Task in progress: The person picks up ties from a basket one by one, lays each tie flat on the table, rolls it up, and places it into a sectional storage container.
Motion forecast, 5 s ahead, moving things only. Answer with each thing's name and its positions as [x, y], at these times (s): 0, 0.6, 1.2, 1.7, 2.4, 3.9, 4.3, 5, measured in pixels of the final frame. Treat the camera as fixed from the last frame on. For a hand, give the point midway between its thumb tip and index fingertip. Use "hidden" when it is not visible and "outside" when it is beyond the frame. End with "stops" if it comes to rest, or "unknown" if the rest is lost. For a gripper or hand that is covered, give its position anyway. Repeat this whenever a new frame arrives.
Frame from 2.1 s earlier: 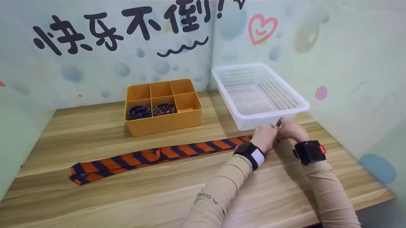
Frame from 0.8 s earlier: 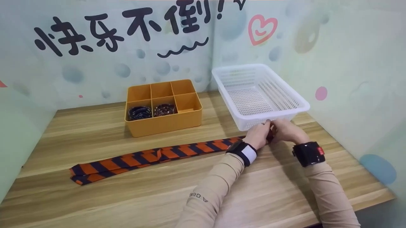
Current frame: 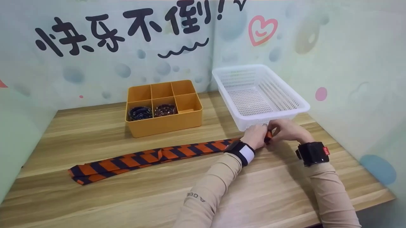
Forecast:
orange and navy striped tie: [166, 154] [168, 154] [167, 155] [169, 153] [170, 152] [176, 151] stops
left hand: [263, 133] [262, 134] [257, 138] [259, 137] [257, 135] [255, 134] [251, 134] [248, 135]
right hand: [268, 134] [266, 135] [262, 135] [262, 136] [260, 134] [259, 136] [256, 137] [254, 137]

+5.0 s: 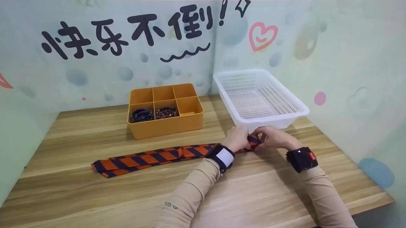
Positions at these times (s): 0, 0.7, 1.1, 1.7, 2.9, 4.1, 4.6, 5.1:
orange and navy striped tie: [179, 153] [178, 153] [177, 153] [175, 154] [171, 154] [165, 154] stops
left hand: [247, 138] [246, 137] [241, 140] [235, 142] [228, 143] [217, 141] [212, 142] [210, 141]
right hand: [253, 140] [250, 139] [247, 139] [242, 143] [233, 143] [223, 140] stops

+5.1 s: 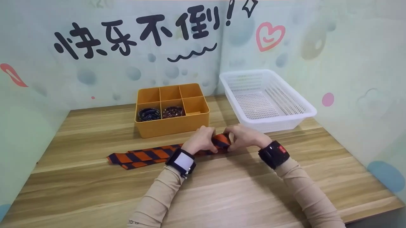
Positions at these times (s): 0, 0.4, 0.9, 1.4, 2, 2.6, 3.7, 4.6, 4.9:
orange and navy striped tie: [169, 151] [171, 151] [172, 150] [216, 142] [214, 142] [214, 142] [215, 142] [209, 142] [206, 142]
left hand: [216, 141] [219, 139] [217, 139] [212, 139] [208, 140] [208, 139] [211, 139] [203, 137] [200, 138]
right hand: [226, 139] [227, 139] [222, 138] [220, 138] [219, 138] [219, 139] [218, 140] [212, 139] [211, 139]

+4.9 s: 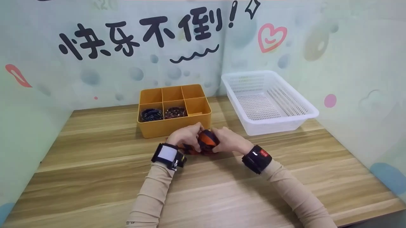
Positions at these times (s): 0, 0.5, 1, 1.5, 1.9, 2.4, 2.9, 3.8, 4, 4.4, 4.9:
orange and navy striped tie: [207, 141] [209, 140] [211, 141] [208, 140] [208, 141] [202, 138] [201, 141] [199, 142] [199, 142] [203, 96] [193, 106]
left hand: [201, 138] [203, 137] [207, 136] [204, 135] [207, 128] [195, 132] [196, 130] [169, 115] [165, 115] stops
right hand: [212, 139] [213, 137] [213, 137] [211, 136] [210, 128] [204, 128] [199, 137] [197, 136] [197, 136] [200, 92] [192, 101]

